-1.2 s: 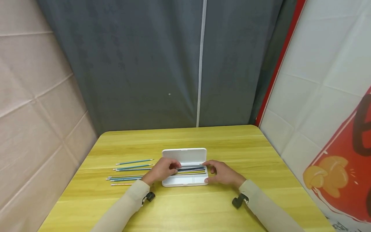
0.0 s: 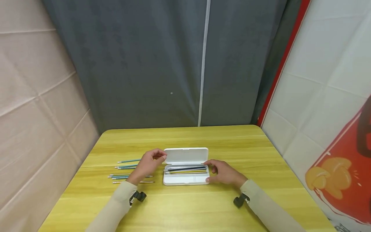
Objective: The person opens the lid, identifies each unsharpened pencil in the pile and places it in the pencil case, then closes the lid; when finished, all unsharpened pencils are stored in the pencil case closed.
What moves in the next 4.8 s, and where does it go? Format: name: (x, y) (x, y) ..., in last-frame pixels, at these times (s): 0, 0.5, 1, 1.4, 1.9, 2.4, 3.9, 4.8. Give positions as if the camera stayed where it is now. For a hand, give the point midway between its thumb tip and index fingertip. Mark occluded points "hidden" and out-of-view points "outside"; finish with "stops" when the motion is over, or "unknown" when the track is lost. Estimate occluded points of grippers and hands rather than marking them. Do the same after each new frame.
left hand: (166, 158) (162, 150) (165, 151) (166, 155) (167, 161) (166, 165) (166, 172) (166, 174)
right hand: (205, 174) (206, 174) (207, 165) (206, 159) (207, 160) (207, 163) (206, 170) (206, 171)

